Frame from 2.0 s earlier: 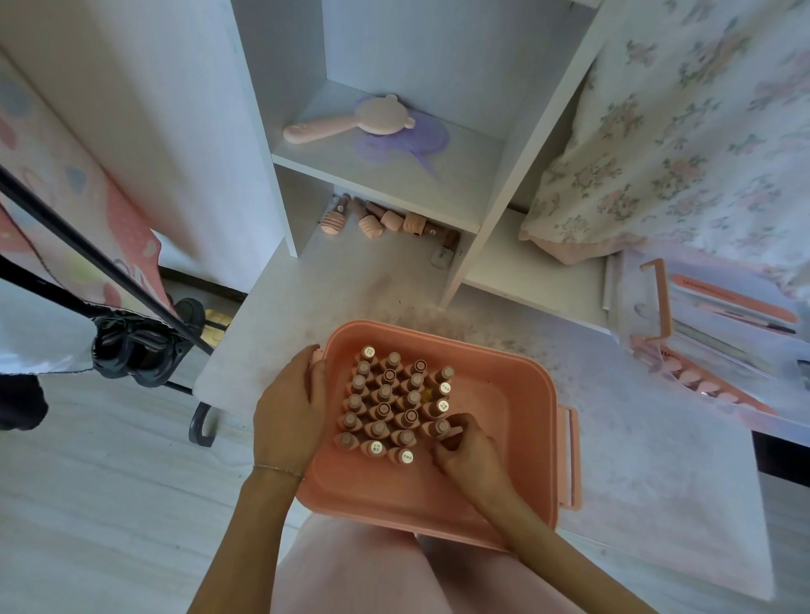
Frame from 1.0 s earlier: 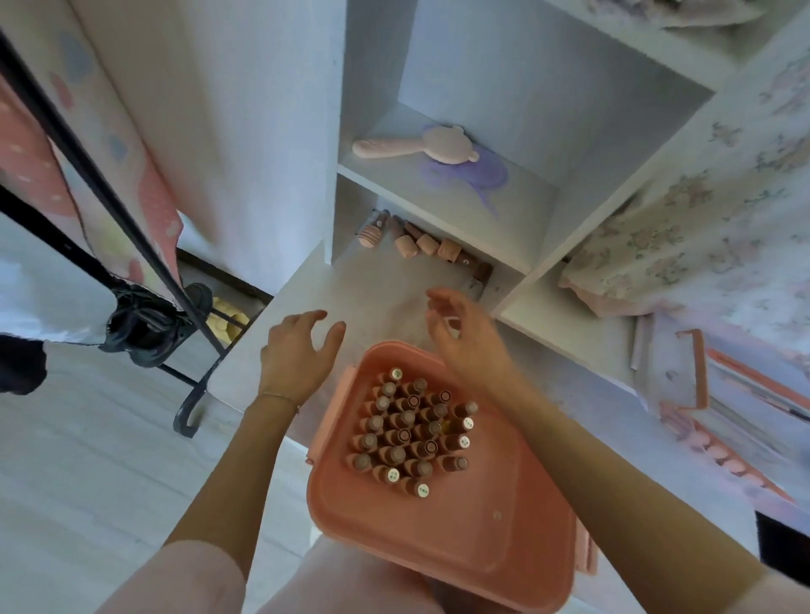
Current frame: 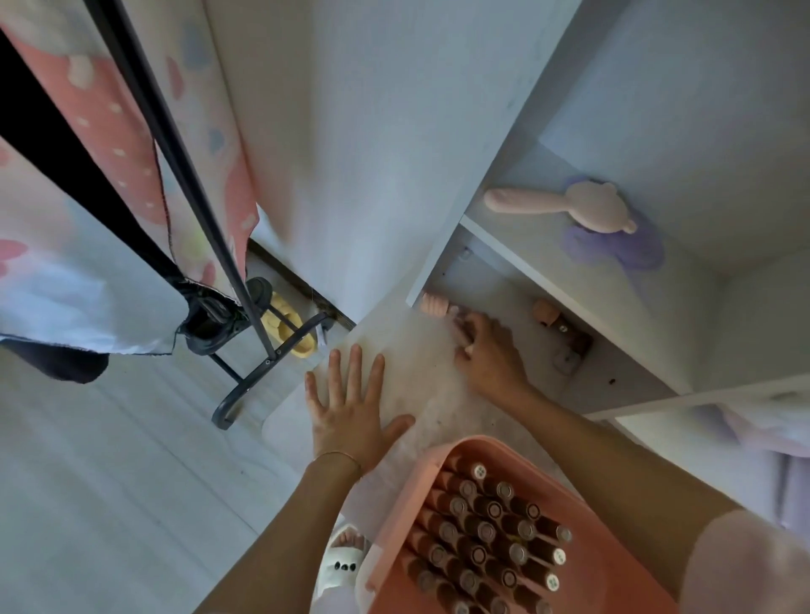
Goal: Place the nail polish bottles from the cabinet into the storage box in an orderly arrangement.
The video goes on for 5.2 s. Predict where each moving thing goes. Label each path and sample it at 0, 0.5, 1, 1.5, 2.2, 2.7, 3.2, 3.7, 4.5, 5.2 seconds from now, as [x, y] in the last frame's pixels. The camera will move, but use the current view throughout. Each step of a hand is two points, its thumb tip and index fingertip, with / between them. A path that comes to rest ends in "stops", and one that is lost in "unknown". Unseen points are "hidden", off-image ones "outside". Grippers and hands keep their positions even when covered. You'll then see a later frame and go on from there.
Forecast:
pink nail polish bottle with white-labelled cap: [463, 332] [494, 366] [557, 557] outside outside outside outside outside stops
pink nail polish bottle with brownish cap: [516, 309] [527, 359] [612, 540] [478, 582] [495, 590] [487, 593] [481, 599] [481, 599] [511, 577] outside
left hand: [410, 407]/[375, 349] [397, 370]/[379, 352] [530, 479]/[548, 480] [467, 482]/[493, 508] [486, 548]/[482, 518] [486, 549]/[481, 511] [489, 558]/[482, 514] [486, 559]/[483, 516] [487, 581]/[524, 535] [515, 613]/[523, 564]
right hand: [459, 347]/[467, 322] [477, 353]/[475, 355] [544, 504]/[539, 477] outside outside outside outside outside outside/[595, 586] outside

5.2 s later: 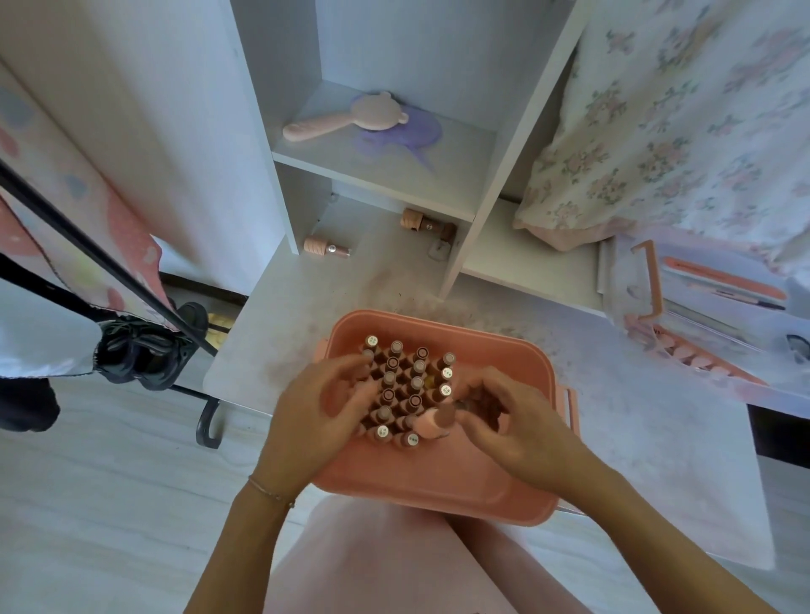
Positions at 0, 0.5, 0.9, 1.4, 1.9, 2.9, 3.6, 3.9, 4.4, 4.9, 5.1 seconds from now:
pink nail polish bottle with brownish cap: [438, 420] [455, 456] [441, 451] [433, 448] stops
left hand: [376, 386]/[375, 357] [324, 370]/[324, 351] [323, 370]/[324, 355] [323, 369]/[325, 355] [323, 370]/[324, 354] [324, 371]/[326, 355] [324, 371]/[328, 356] [323, 370]/[327, 356] [314, 347]/[321, 343] [322, 284]/[319, 276] [329, 275]/[322, 255]
right hand: [451, 414]/[450, 402] [451, 450]/[448, 437] [444, 466]/[446, 450] [437, 456]/[442, 448] [437, 466]/[436, 446] [432, 458]/[456, 461] [425, 453]/[446, 453] [429, 457]/[447, 458] [457, 372]/[463, 388] [381, 263]/[377, 239] [396, 255]/[405, 232]

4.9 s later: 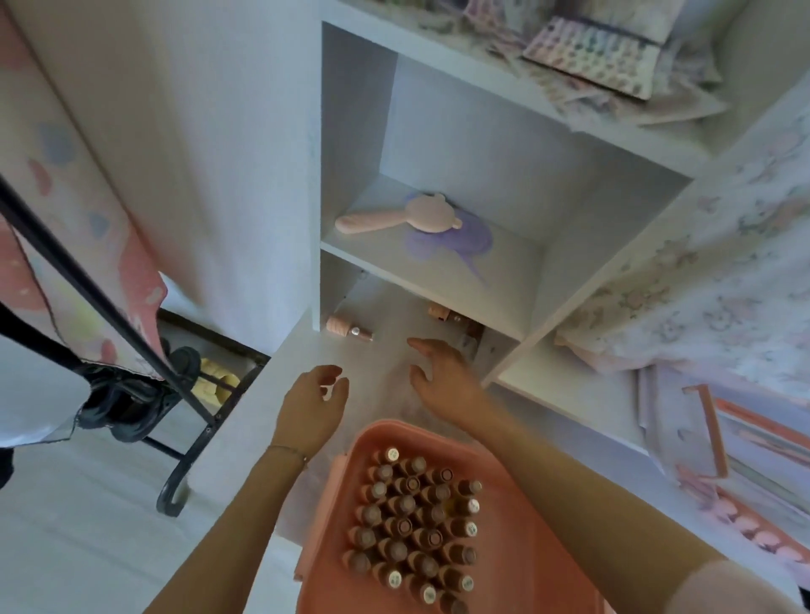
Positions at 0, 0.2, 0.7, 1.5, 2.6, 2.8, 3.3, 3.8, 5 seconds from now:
ribbed pink nail polish bottle with clear cap: [347, 329] [347, 329] [356, 329] [377, 339] [429, 386] [429, 386] stops
nail polish bottle with shiny white-topped cap: [471, 342] [471, 342] [429, 359] [459, 374] [516, 510] [516, 509] [503, 501] stops
left hand: [344, 376]/[340, 364] [350, 364]/[345, 339] [356, 346]/[354, 310] [396, 334]/[389, 340] [443, 388]/[451, 377] [442, 387]/[451, 378] [439, 390]/[451, 378] [439, 390]/[449, 377] [434, 389]/[441, 375]
right hand: [410, 362]/[408, 333] [423, 348]/[433, 323] [418, 377]/[415, 369] [443, 393]/[448, 391] [501, 506]/[505, 494] [500, 503]/[505, 495] [484, 498]/[494, 485] [481, 498]/[491, 483] [433, 607]/outside

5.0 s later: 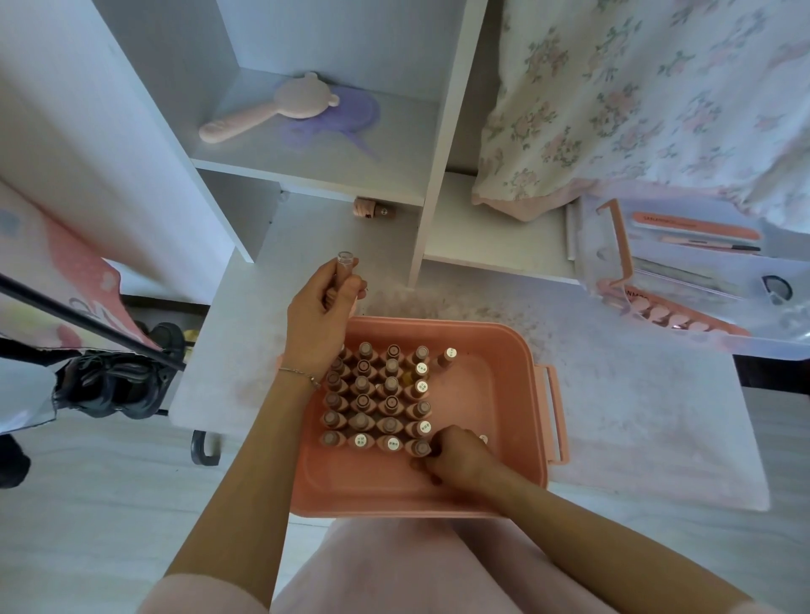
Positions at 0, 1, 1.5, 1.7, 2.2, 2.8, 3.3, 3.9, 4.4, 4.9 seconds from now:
ribbed pink nail polish bottle with clear cap: [342, 276] [342, 275] [342, 275] [342, 276] [343, 275] [372, 317] [425, 366] [458, 382] [446, 378] [444, 374]
left hand: [351, 276]/[358, 262] [351, 274]/[358, 261] [351, 276]/[359, 263] [352, 276]/[360, 263] [352, 272]/[359, 259] [397, 302]/[383, 284] [446, 378]/[450, 355] [301, 329]/[313, 321] stops
right hand: [413, 457]/[427, 465] [412, 454]/[424, 460] [443, 459]/[440, 468] [441, 445]/[435, 461] [439, 435]/[432, 444] [458, 350]/[455, 351] [451, 352]/[449, 350] [458, 376]/[456, 371] [448, 373]/[438, 355] [444, 374]/[435, 358]

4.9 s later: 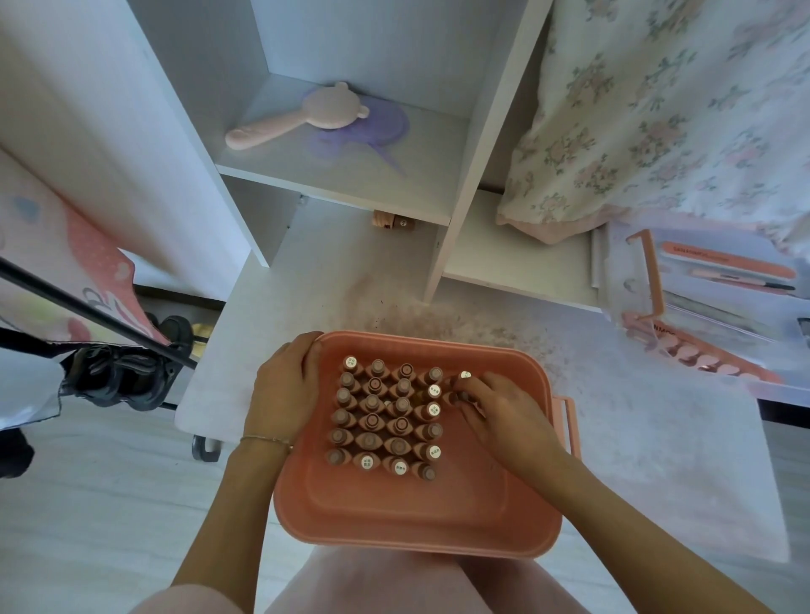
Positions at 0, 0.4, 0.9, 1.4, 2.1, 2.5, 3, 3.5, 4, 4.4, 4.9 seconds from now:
left hand: [314, 341]/[325, 331] [314, 340]/[326, 332] [314, 340]/[326, 331] [315, 341]/[325, 331] [315, 341]/[325, 332] [315, 342]/[327, 334] [315, 341]/[327, 332] [314, 342]/[325, 332] [315, 339]/[329, 332] [282, 313]/[262, 303] [285, 346]/[246, 318]
right hand: [457, 398]/[449, 381] [472, 406]/[462, 386] [466, 395]/[455, 381] [464, 397]/[454, 383] [464, 371]/[457, 359] [465, 371]/[458, 359] [464, 406]/[454, 386] [460, 397]/[452, 383] [467, 368]/[455, 348] [352, 274]/[342, 252] [381, 244]/[379, 212]

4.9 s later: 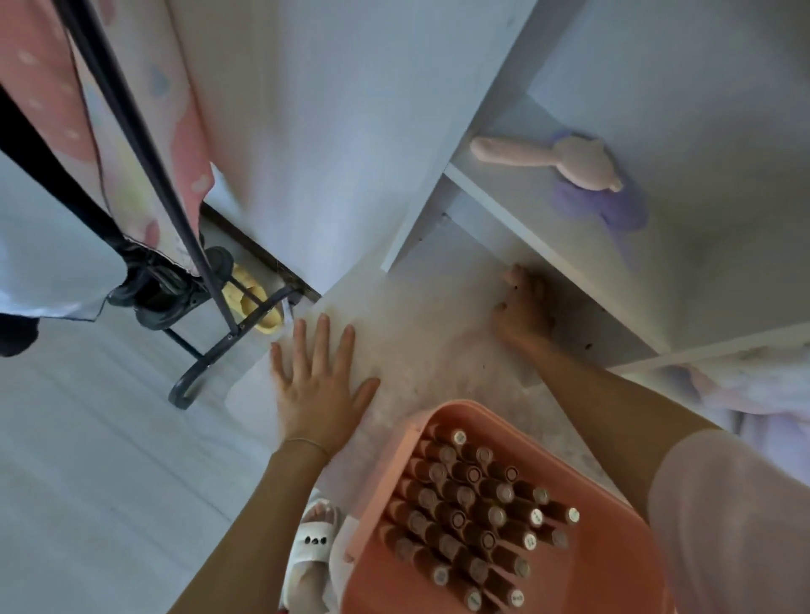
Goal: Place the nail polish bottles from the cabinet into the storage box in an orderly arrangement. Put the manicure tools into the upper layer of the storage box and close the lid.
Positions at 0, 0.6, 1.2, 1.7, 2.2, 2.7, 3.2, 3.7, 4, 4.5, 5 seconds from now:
peach nail polish bottle with dark cap: [520, 280] [482, 323] [661, 604] [545, 569] [542, 569] [540, 560] [537, 555] stops
clear tray of manicure tools with orange handles: outside outside outside outside outside outside outside outside outside [756, 539] [736, 525]
left hand: [376, 371]/[345, 317] [373, 369]/[345, 318] [499, 376]/[494, 358] [525, 439]/[525, 443] [528, 442]/[521, 444] [529, 446]/[521, 445] [527, 447]/[519, 446] [534, 446]/[526, 434] [592, 443]/[596, 417] outside [788, 498]/[777, 478]
right hand: [505, 305]/[515, 270] [491, 319]/[486, 311] [663, 602]/[691, 607] [557, 573]/[554, 521] [560, 576]/[555, 538] [559, 567]/[552, 536] [555, 565]/[556, 536] outside/[649, 579] outside outside outside

